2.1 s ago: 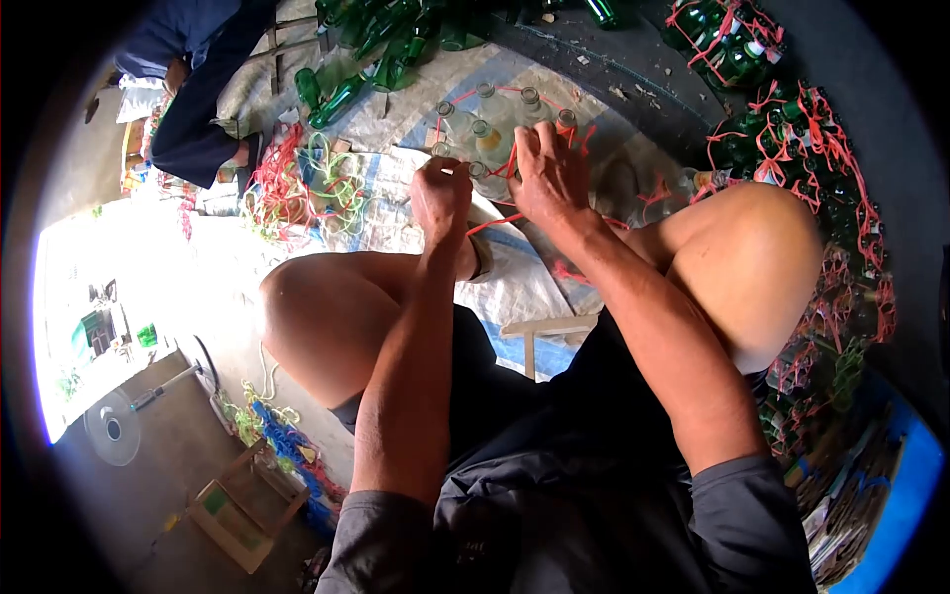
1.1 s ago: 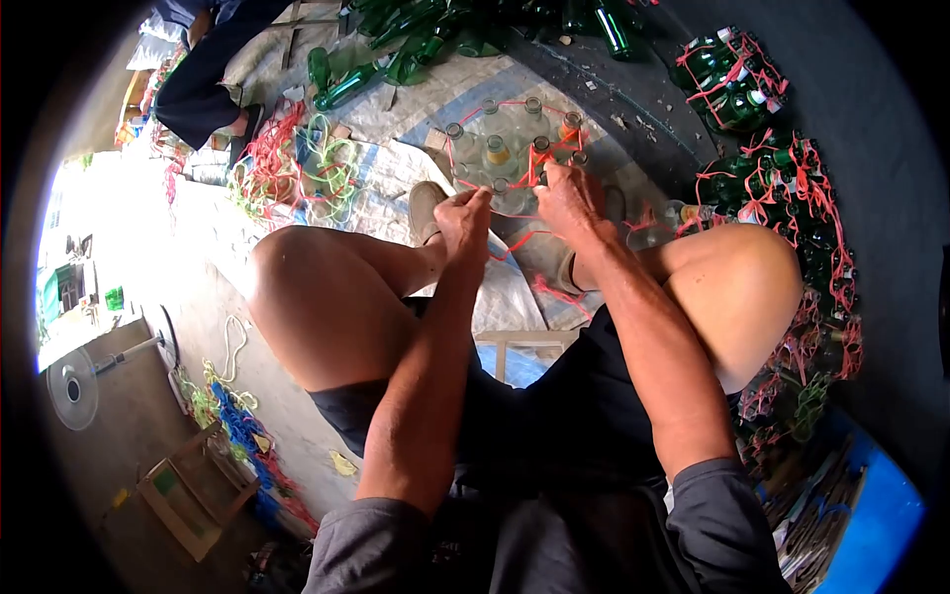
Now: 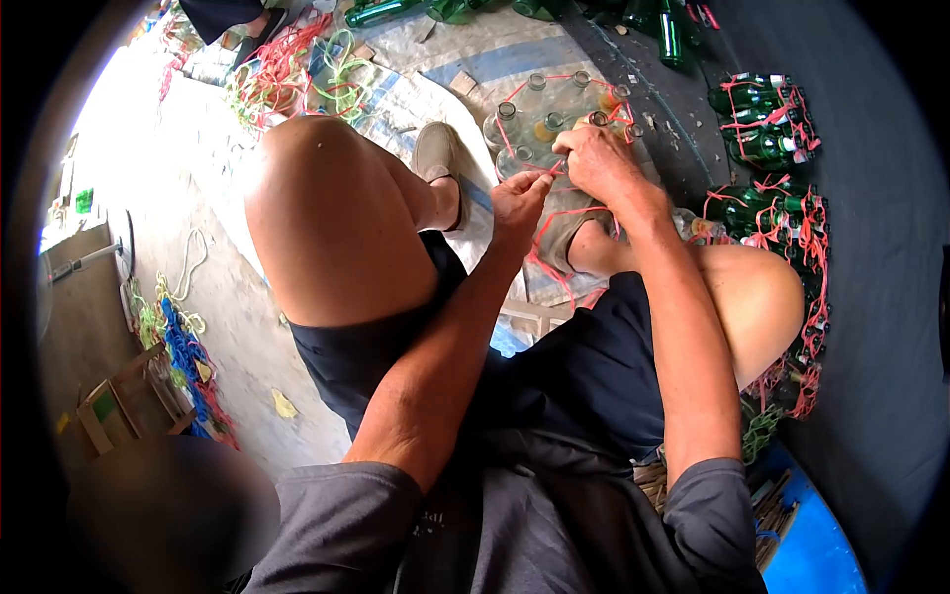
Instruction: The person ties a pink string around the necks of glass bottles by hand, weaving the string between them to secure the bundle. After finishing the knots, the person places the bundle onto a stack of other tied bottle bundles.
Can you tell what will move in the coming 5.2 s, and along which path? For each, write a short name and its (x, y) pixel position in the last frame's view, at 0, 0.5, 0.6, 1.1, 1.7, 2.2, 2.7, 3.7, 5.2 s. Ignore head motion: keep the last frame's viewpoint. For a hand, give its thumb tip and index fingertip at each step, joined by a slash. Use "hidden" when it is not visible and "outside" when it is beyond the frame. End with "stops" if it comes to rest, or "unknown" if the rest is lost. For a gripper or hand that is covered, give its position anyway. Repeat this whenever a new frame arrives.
pink string: (555, 169) (546, 167) (545, 167) (538, 167) (537, 165) (549, 164) (554, 155) stops
right hand: (571, 154)/(560, 147) (558, 166)/(540, 163) (552, 168)/(535, 164) (555, 168)/(549, 166) (558, 160)/(552, 157) (571, 151)/(568, 145) (580, 131)/(579, 125) (568, 107)/(567, 100) (554, 99)/(546, 92)

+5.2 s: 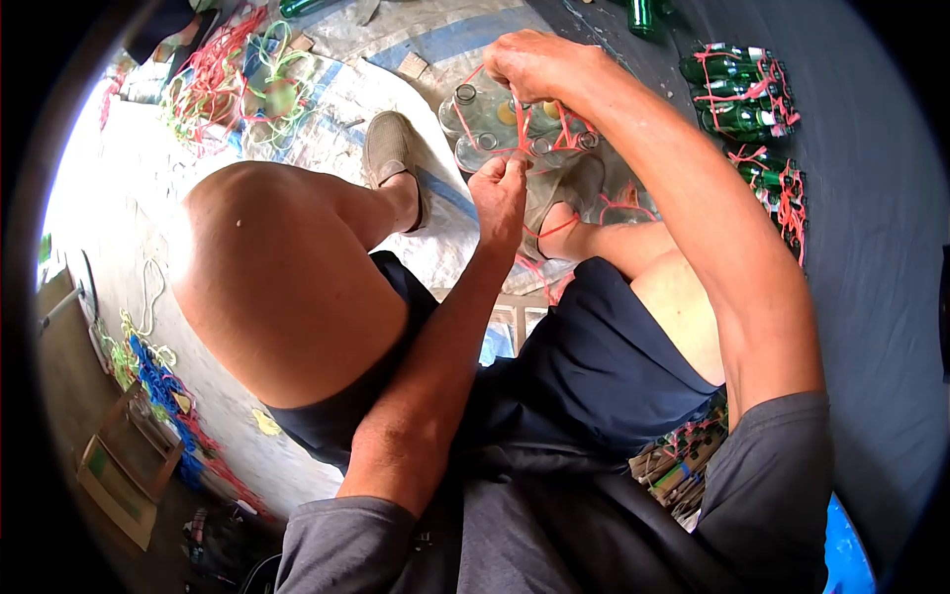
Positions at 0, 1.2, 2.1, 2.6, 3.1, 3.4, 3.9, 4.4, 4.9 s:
pink string: (522, 146) (516, 147) (505, 155) (512, 158) (516, 149) (506, 146) (490, 146) (479, 142) (469, 141)
left hand: (522, 155)/(530, 165) (512, 162)/(519, 169) (504, 164)/(500, 168) (502, 168)/(492, 170) (504, 133)/(493, 132) (490, 130)/(480, 124) (473, 132)/(468, 128) (467, 144)/(465, 140) (456, 144)/(450, 146)
right hand: (522, 84)/(513, 77) (520, 85)/(504, 77) (533, 154)/(531, 100) (537, 141)/(534, 113) (537, 144)/(531, 101) (536, 145)/(531, 99) (536, 145)/(530, 97) (529, 151)/(528, 95) (513, 117)/(491, 114)

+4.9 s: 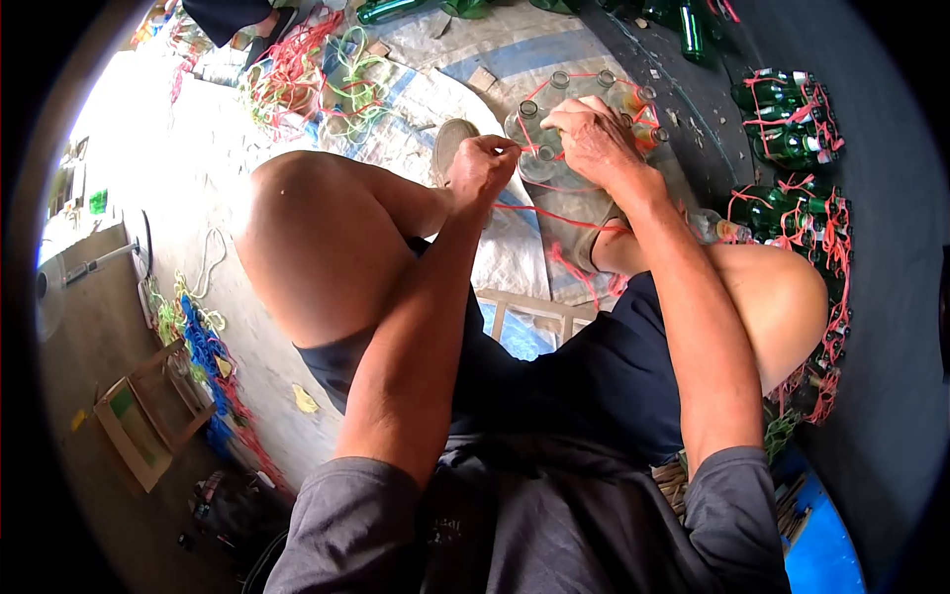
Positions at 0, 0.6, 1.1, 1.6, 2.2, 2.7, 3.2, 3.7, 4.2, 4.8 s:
pink string: (528, 148) (530, 140) (528, 139) (536, 140) (546, 137) (552, 142) (551, 140) (554, 134) stops
left hand: (517, 150)/(512, 152) (528, 139)/(518, 146) (531, 135)/(518, 144) (538, 132)/(519, 146) (534, 133)/(524, 141) (533, 136)/(533, 139) (533, 138)/(529, 141) (528, 133)/(530, 140) (525, 139)/(534, 139) (526, 139)/(539, 137)
right hand: (567, 126)/(548, 123) (560, 143)/(530, 137) (557, 148)/(535, 141) (560, 136)/(554, 134) (574, 130)/(580, 130) (584, 131)/(596, 135) (584, 133)/(603, 137) (593, 116)/(603, 116) (597, 111)/(598, 111) (593, 107)/(586, 108)

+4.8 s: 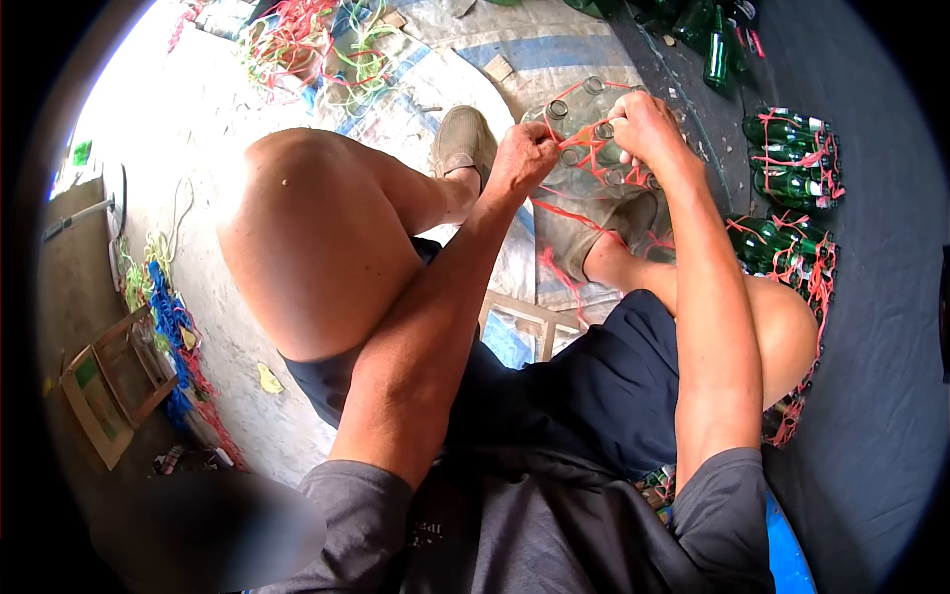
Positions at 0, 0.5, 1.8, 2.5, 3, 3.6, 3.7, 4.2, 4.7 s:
pink string: (579, 138) (574, 139) (573, 138) (575, 163) (608, 188) (615, 192) (610, 197) (594, 240) (597, 194)
left hand: (548, 143)/(559, 143) (543, 130)/(543, 125) (550, 121)/(565, 104) (550, 163)/(556, 139) (585, 208)/(578, 196) (586, 209)/(575, 205) (586, 209)/(575, 204) (603, 199)/(600, 198) (593, 180)/(580, 173)
right hand: (626, 125)/(617, 124) (623, 131)/(614, 127) (610, 185)/(623, 185) (629, 194)/(632, 188) (666, 182)/(662, 177) (628, 204)/(633, 169) (626, 207)/(630, 163) (629, 188)/(631, 176) (628, 189)/(624, 163)

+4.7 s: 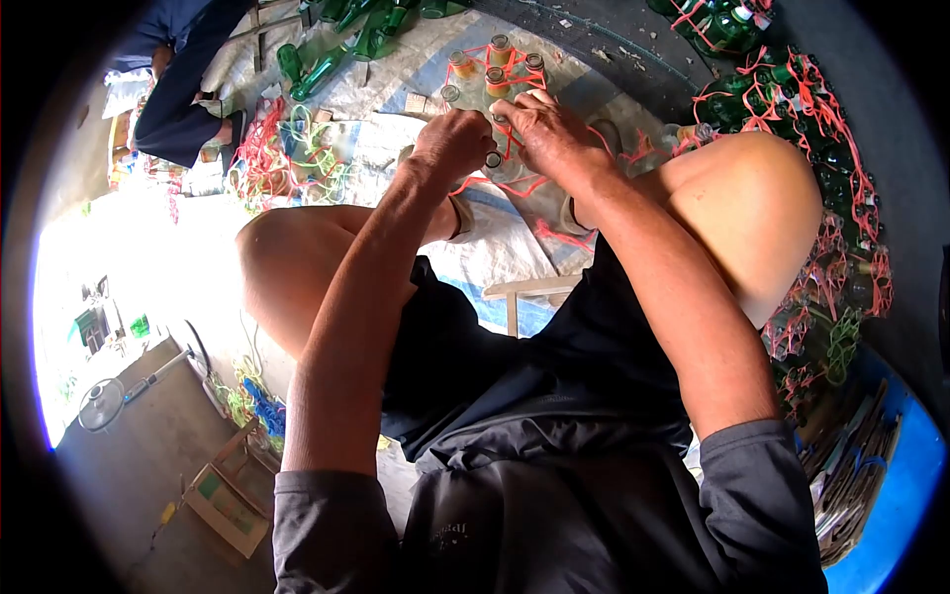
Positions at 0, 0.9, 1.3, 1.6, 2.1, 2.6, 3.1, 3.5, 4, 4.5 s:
pink string: (505, 151) (480, 162) (483, 161) (484, 162) (477, 158) (476, 155) (478, 152) (480, 153) (475, 151) (485, 148)
left hand: (491, 143)/(480, 144) (472, 165)/(468, 169) (469, 164)/(470, 167) (469, 164)/(472, 165) (472, 157)/(472, 164) (479, 146)/(472, 165) (482, 145)/(472, 170) (481, 148)/(476, 167) stops
right hand: (522, 130)/(499, 114) (520, 140)/(494, 109) (510, 142)/(488, 109) (489, 135)/(473, 137) (496, 145)/(476, 152) (498, 146)/(480, 151) (495, 142)/(490, 141) (494, 137)/(496, 135) (471, 145)/(469, 143) (488, 130)/(496, 122)

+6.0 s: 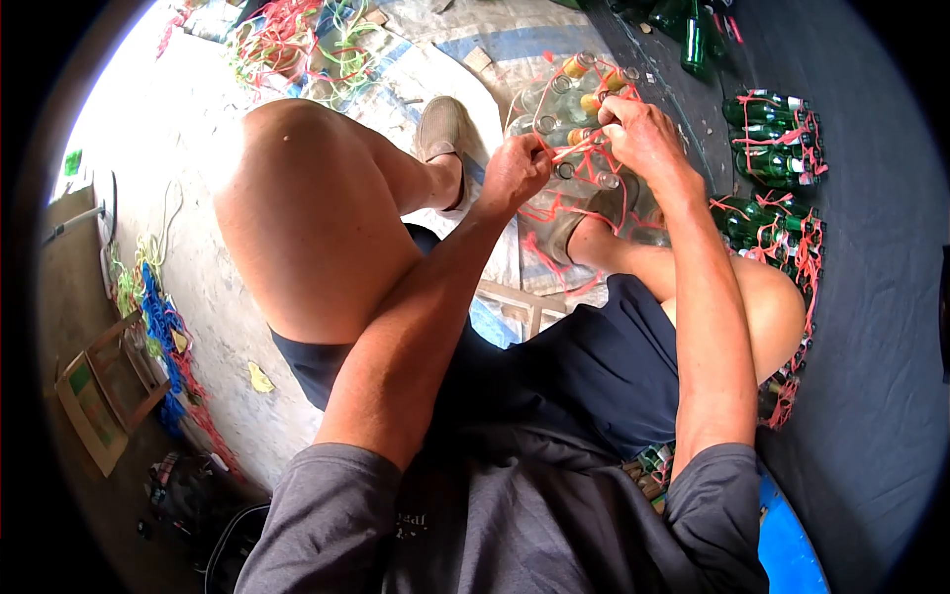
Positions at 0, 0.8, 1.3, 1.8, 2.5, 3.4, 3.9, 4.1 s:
pink string: (574, 148) (568, 147) (553, 145) (554, 145) (562, 148) (549, 143) stops
left hand: (543, 155)/(545, 157) (539, 148)/(540, 151) (527, 140)/(523, 140) (530, 133)/(522, 136) (554, 117)/(544, 116) (555, 114)/(557, 108) (554, 114)/(544, 104) (553, 111)/(542, 104)
right hand: (612, 126)/(610, 117) (603, 125)/(596, 119) (594, 159)/(605, 146) (604, 171)/(608, 151) (607, 165)/(604, 149) (601, 165)/(599, 145) (601, 169)/(602, 148) (602, 171)/(603, 152)

